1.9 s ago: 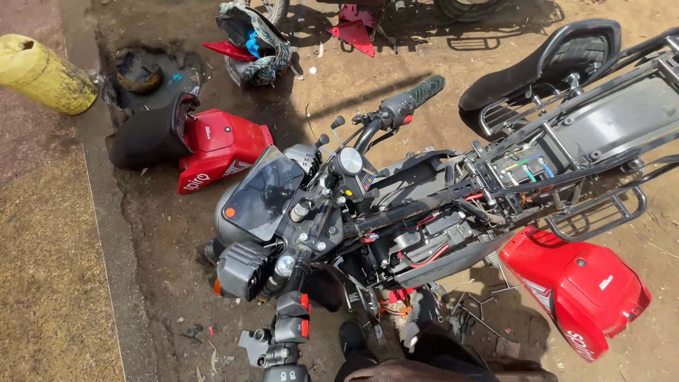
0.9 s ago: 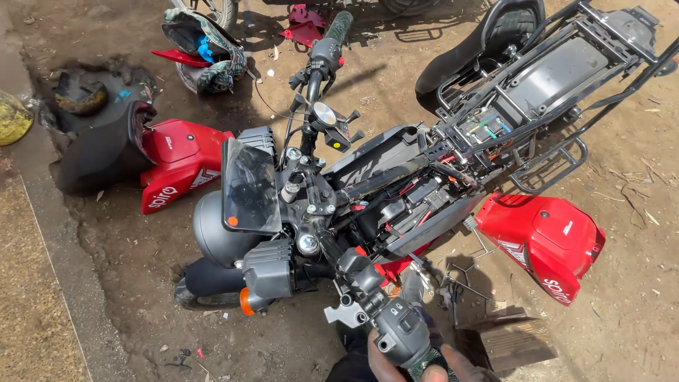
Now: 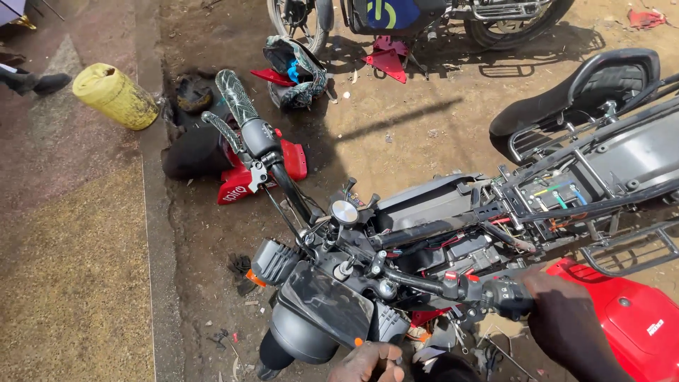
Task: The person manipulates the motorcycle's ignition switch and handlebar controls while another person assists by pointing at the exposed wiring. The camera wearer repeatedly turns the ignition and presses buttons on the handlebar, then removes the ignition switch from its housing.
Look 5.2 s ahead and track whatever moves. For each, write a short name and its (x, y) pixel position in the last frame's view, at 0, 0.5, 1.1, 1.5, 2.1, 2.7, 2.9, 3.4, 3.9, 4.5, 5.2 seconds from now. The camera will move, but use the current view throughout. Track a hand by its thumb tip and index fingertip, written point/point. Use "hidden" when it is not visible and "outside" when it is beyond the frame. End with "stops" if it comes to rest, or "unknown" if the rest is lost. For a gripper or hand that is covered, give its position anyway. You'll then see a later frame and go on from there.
black motorcycle handlebar with patterned grips: (350, 253) (355, 263) (371, 276) (367, 273) (353, 271) (348, 266) (347, 267) (350, 266) (350, 265) stops
left hand: (398, 359)/(397, 346) (274, 190)/(282, 179) (341, 181)/(341, 187) (341, 168)/(328, 189) (342, 167)/(339, 189) (343, 175)/(333, 188) (338, 184)/(334, 190) stops
right hand: (540, 307)/(532, 303) (534, 270)/(520, 269) (516, 252)/(507, 253) (518, 251)/(515, 247) (519, 251)/(512, 248) (508, 254)/(507, 255) (510, 254)/(508, 251) (509, 253)/(507, 246) (512, 254)/(509, 248) stops

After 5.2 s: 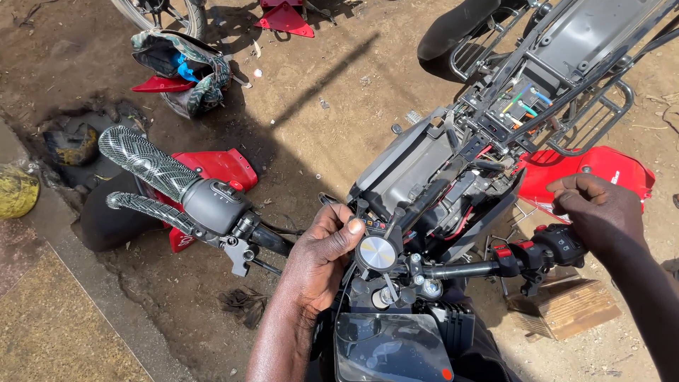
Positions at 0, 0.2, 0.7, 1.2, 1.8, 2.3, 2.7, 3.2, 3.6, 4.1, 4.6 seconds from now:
left hand: (359, 225)/(349, 228) (359, 226)/(349, 229) (357, 225)/(349, 229) (345, 218)/(348, 224) (353, 192)/(382, 196) (362, 189)/(384, 205) (362, 191)/(379, 207) (363, 190)/(377, 211) (358, 192)/(372, 211) stops

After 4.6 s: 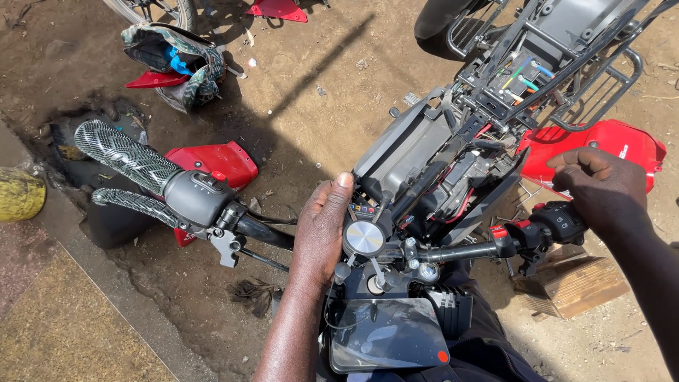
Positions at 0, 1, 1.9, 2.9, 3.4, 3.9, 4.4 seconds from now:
left hand: (344, 177)/(360, 192) (344, 177)/(356, 197) (343, 178)/(354, 196) (344, 174)/(354, 195) (345, 176)/(369, 189) (354, 183)/(345, 212) (354, 183)/(345, 214)
right hand: (563, 176)/(552, 168) (563, 177)/(553, 170) (562, 177)/(553, 169) (511, 211)/(465, 189) (568, 168)/(572, 182) (570, 168)/(586, 174) (567, 168)/(578, 181)

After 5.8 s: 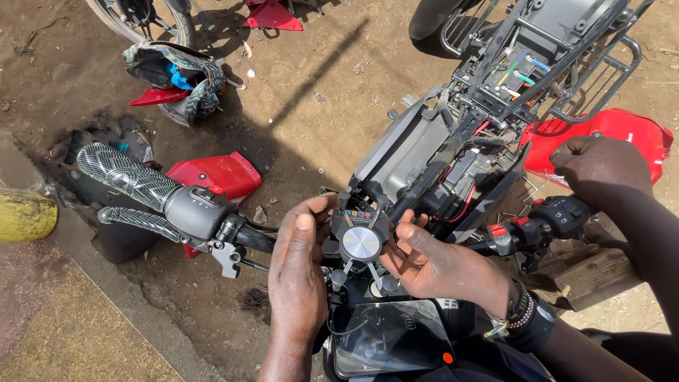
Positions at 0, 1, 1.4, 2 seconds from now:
left hand: (310, 222)/(330, 207) (382, 265)/(345, 256) (395, 260)/(342, 260) (384, 257)/(351, 267)

